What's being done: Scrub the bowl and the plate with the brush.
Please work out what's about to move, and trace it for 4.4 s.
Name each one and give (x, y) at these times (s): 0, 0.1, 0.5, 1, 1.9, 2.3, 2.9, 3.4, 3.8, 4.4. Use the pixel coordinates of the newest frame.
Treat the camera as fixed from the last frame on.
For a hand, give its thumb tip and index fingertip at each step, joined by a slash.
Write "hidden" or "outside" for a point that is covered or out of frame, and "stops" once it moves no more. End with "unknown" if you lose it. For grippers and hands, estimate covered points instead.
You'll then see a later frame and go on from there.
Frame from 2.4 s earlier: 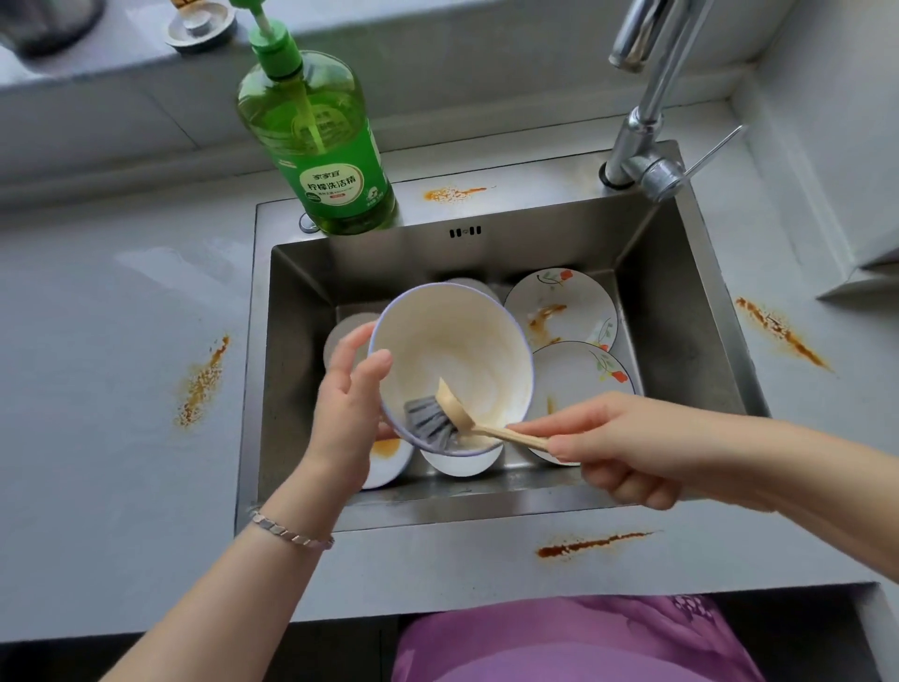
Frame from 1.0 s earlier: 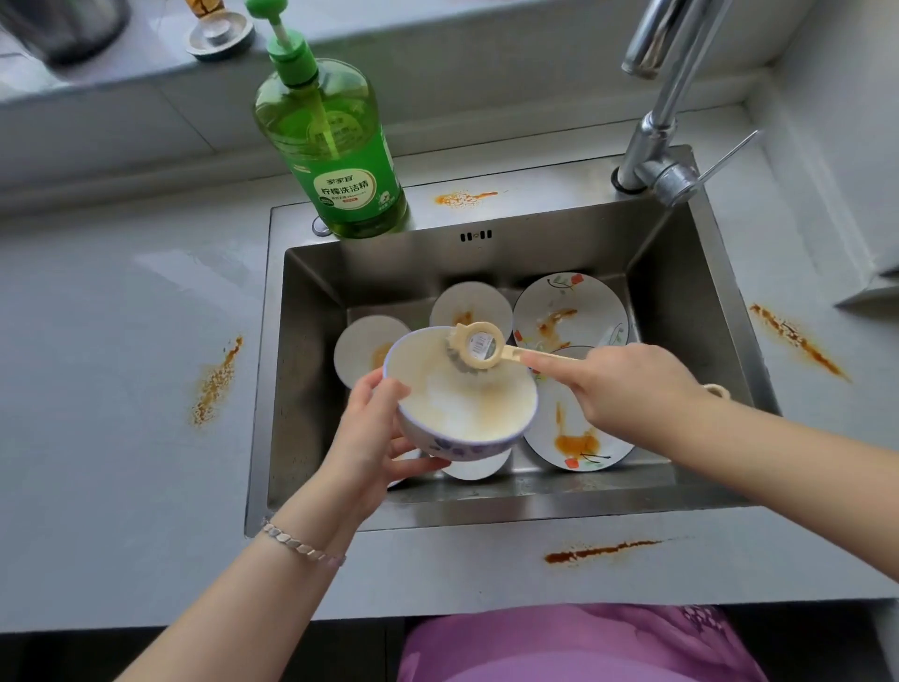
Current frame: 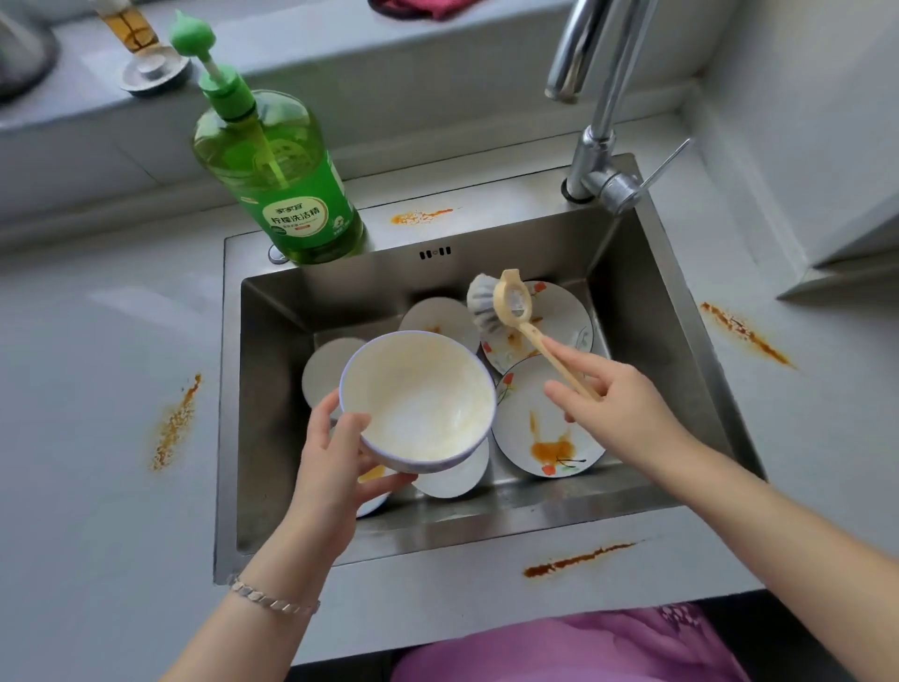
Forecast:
beige dish brush with grey bristles: (537, 339) (545, 351) (541, 332) (558, 353) (478, 405) (516, 367) (547, 364) (522, 371) (514, 365) (492, 377)
white bowl with blue pattern: (417, 399) (432, 396) (495, 411) (457, 406) (432, 425) (440, 417) (460, 381) (469, 448) (444, 416) (440, 430)
left hand: (363, 414)/(359, 380) (373, 415)/(375, 377) (475, 442)/(437, 370) (462, 417)/(458, 400) (441, 443)/(432, 412) (445, 443)/(432, 408) (446, 440)/(426, 388) (469, 436)/(464, 423) (456, 431)/(445, 406) (448, 458)/(442, 434)
right hand: (546, 373)/(541, 322) (528, 376)/(541, 324) (547, 394)/(542, 363) (579, 393)/(564, 337) (509, 418)/(466, 407) (535, 380)/(499, 355) (507, 401)/(516, 314) (521, 478)/(496, 349) (528, 398)/(498, 369) (521, 391)/(478, 368)

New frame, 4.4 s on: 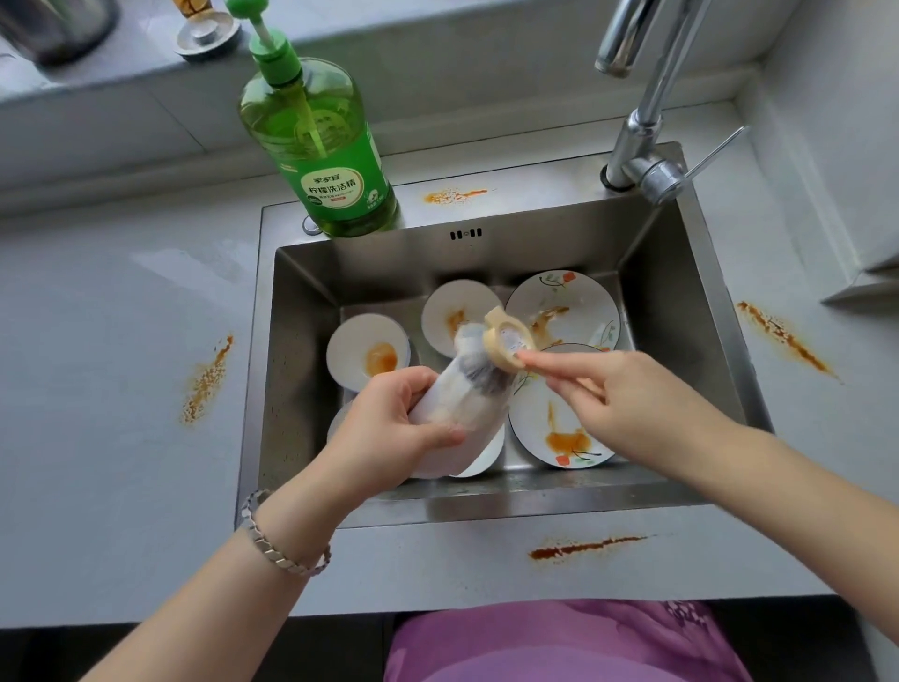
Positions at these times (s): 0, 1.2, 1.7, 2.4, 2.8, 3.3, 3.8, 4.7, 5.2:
beige dish brush with grey bristles: (517, 354) (513, 373) (513, 353) (546, 336) (543, 332) (507, 365) (543, 356) (520, 395) (504, 395)
white bowl with blue pattern: (461, 404) (450, 411) (449, 389) (434, 348) (420, 299) (411, 292) (440, 316) (434, 381) (430, 394)
left hand: (466, 431)/(463, 407) (461, 426)/(458, 395) (451, 412)/(439, 372) (419, 372)/(409, 329) (398, 283)/(393, 276) (405, 281)/(390, 272) (426, 301)/(418, 295) (419, 356)/(411, 347) (416, 372)/(412, 359)
right hand: (544, 371)/(504, 345) (536, 390)/(495, 372) (537, 362)/(506, 344) (560, 334)/(537, 316) (550, 337)/(535, 308) (510, 370)/(500, 334) (546, 367)/(536, 332) (527, 406)/(503, 375) (515, 409)/(491, 379)

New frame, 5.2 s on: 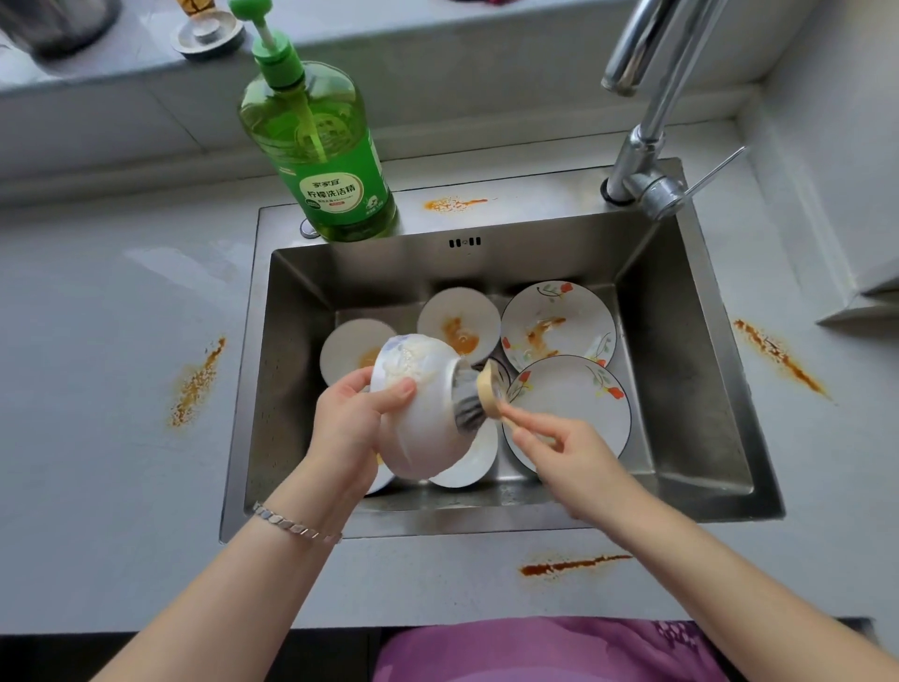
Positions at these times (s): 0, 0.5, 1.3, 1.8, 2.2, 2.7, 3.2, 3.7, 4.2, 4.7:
beige dish brush with grey bristles: (499, 409) (530, 402) (556, 424) (540, 386) (525, 339) (544, 319) (548, 329) (526, 338) (469, 369) (467, 413)
white bowl with blue pattern: (424, 405) (443, 416) (456, 430) (457, 448) (456, 469) stops
white bowl with blue pattern: (459, 323) (459, 323) (459, 323) (459, 323) (459, 326) (445, 324) (395, 275) (398, 308) (466, 392) (455, 382)
left hand: (410, 383)/(407, 370) (441, 398)/(433, 380) (460, 470)/(448, 466) (456, 394)/(454, 402) (442, 355)/(436, 357) (422, 358)/(408, 339) (353, 309)/(342, 221) (366, 352)/(341, 272) (435, 433)/(422, 334) (434, 436)/(412, 333)
right hand: (509, 424)/(486, 392) (542, 411)/(521, 388) (565, 428)/(548, 409) (546, 392)/(533, 375) (532, 345)/(518, 329) (548, 326)/(533, 305) (554, 340)/(537, 314) (534, 355)/(512, 322) (500, 371)/(466, 359) (487, 419)/(452, 402)

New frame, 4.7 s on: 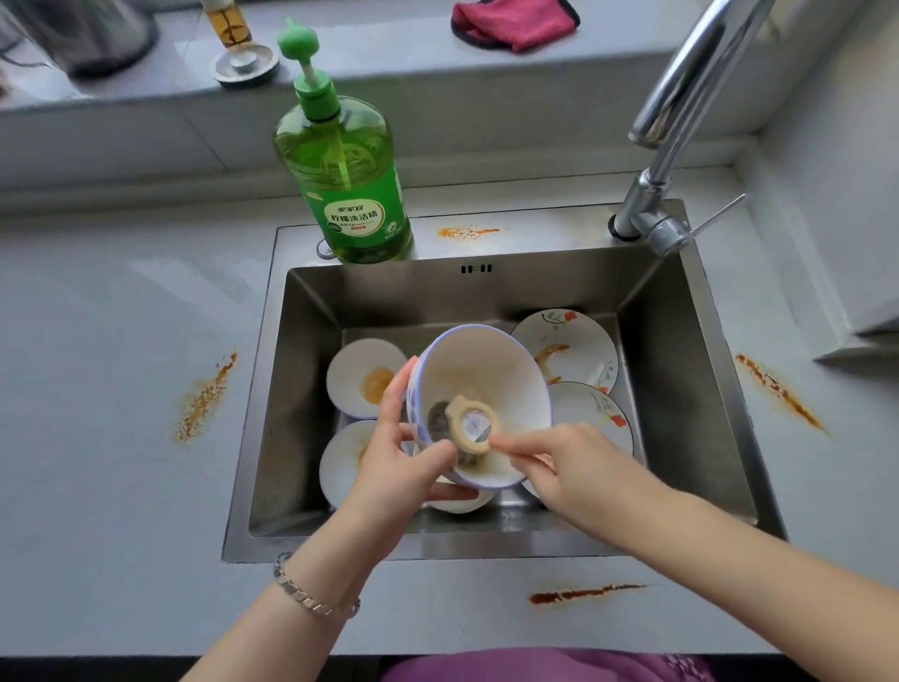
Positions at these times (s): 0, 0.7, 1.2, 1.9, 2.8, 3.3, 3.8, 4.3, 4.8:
beige dish brush with grey bristles: (486, 437) (501, 419) (498, 407) (502, 477) (532, 433) (529, 410) (475, 412) (492, 420) (478, 441)
white bowl with blue pattern: (479, 406) (464, 405) (490, 431) (466, 438) (458, 435) (479, 453) (478, 428) (482, 434) (482, 439)
left hand: (455, 459)/(436, 357) (436, 442)/(415, 360) (456, 456)/(441, 377) (419, 440)/(425, 370) (408, 434)/(418, 382) (427, 450)/(433, 396) (434, 440)/(421, 398) (452, 464)/(422, 402) (436, 448)/(422, 394)
right hand: (506, 443)/(471, 426) (537, 439)/(484, 403) (533, 413)/(487, 388) (539, 467)/(505, 475) (577, 447)/(514, 415) (568, 414)/(514, 385) (495, 427)/(461, 408) (507, 431)/(477, 409) (500, 457)/(472, 439)

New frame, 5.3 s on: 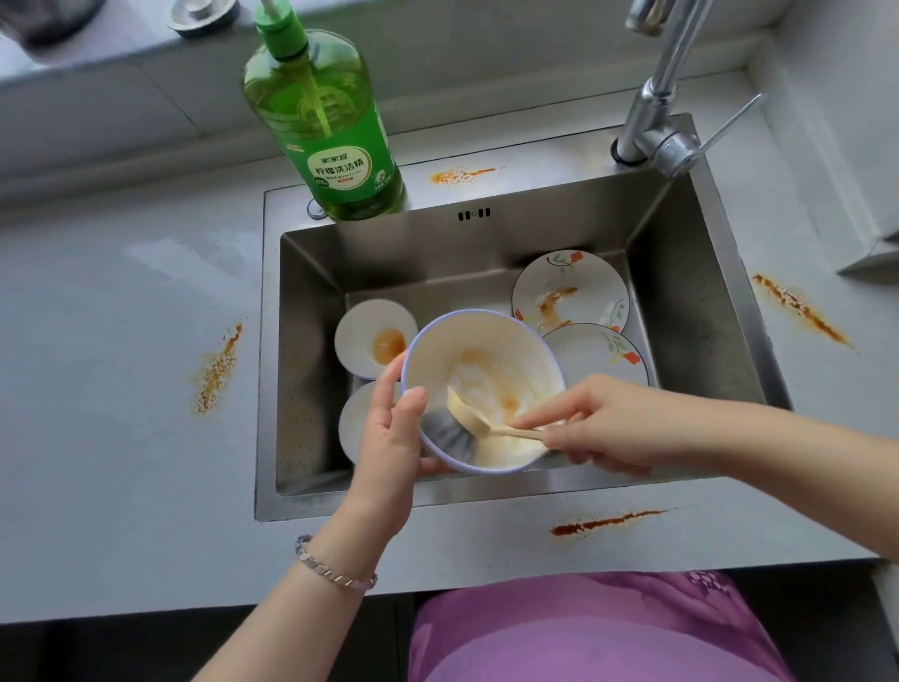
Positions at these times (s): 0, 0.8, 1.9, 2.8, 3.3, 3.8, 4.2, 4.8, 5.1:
beige dish brush with grey bristles: (500, 429) (536, 378) (578, 320) (566, 342) (567, 342) (537, 318) (569, 330) (561, 327) (562, 344)
white bowl with blue pattern: (482, 391) (490, 399) (525, 390) (488, 387) (482, 390) (470, 367) (472, 374) (458, 367) (449, 350)
left hand: (422, 388)/(422, 346) (440, 400)/(440, 345) (496, 387)/(476, 335) (482, 425)/(483, 393) (478, 428)/(477, 391) (462, 359)/(467, 339) (473, 403)/(459, 362) (437, 387)/(446, 351) (412, 368)/(429, 334)
right hand: (531, 426)/(491, 415) (577, 381)/(519, 359) (567, 378)/(572, 342) (593, 361)/(561, 334) (588, 356)/(551, 336) (563, 341)/(528, 305) (590, 342)/(558, 319) (581, 330)/(556, 315) (585, 341)/(557, 324)

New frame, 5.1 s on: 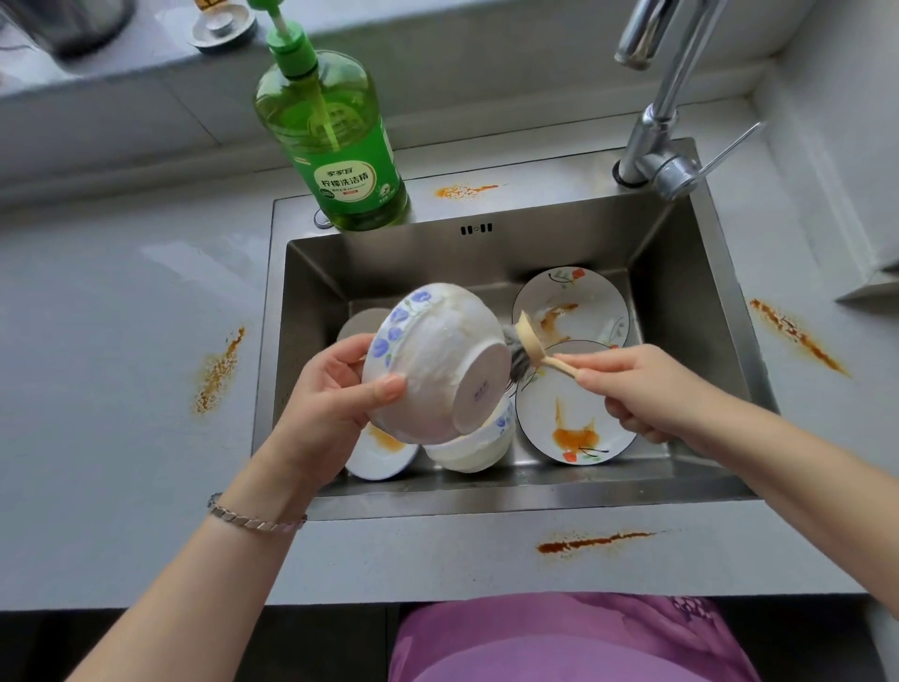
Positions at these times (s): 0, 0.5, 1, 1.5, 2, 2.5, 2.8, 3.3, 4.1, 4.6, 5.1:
beige dish brush with grey bristles: (551, 361) (552, 318) (535, 355) (535, 339) (509, 352) (528, 350) (538, 352) (528, 357) (549, 316) (525, 326) (473, 338)
white bowl with blue pattern: (437, 363) (440, 356) (413, 287) (426, 288) (423, 312) (470, 389) (464, 397) (438, 369) (458, 290) (451, 308) (433, 302)
left hand: (400, 379)/(417, 347) (422, 369)/(418, 330) (393, 285)/(388, 267) (415, 277)/(406, 270) (427, 298)/(421, 292) (480, 402)/(475, 368) (473, 421)/(472, 380) (441, 395)/(445, 355) (467, 335)/(464, 336) (452, 357)/(454, 352) (361, 371)/(331, 368)
right hand: (574, 359)/(546, 341) (575, 330)/(546, 312) (546, 375)/(527, 342) (548, 363)/(538, 326) (525, 397)/(499, 356) (553, 370)/(519, 341) (558, 370)/(525, 344) (549, 371)/(523, 350) (560, 321)/(543, 308) (536, 332)/(520, 318) (487, 343)/(467, 330)

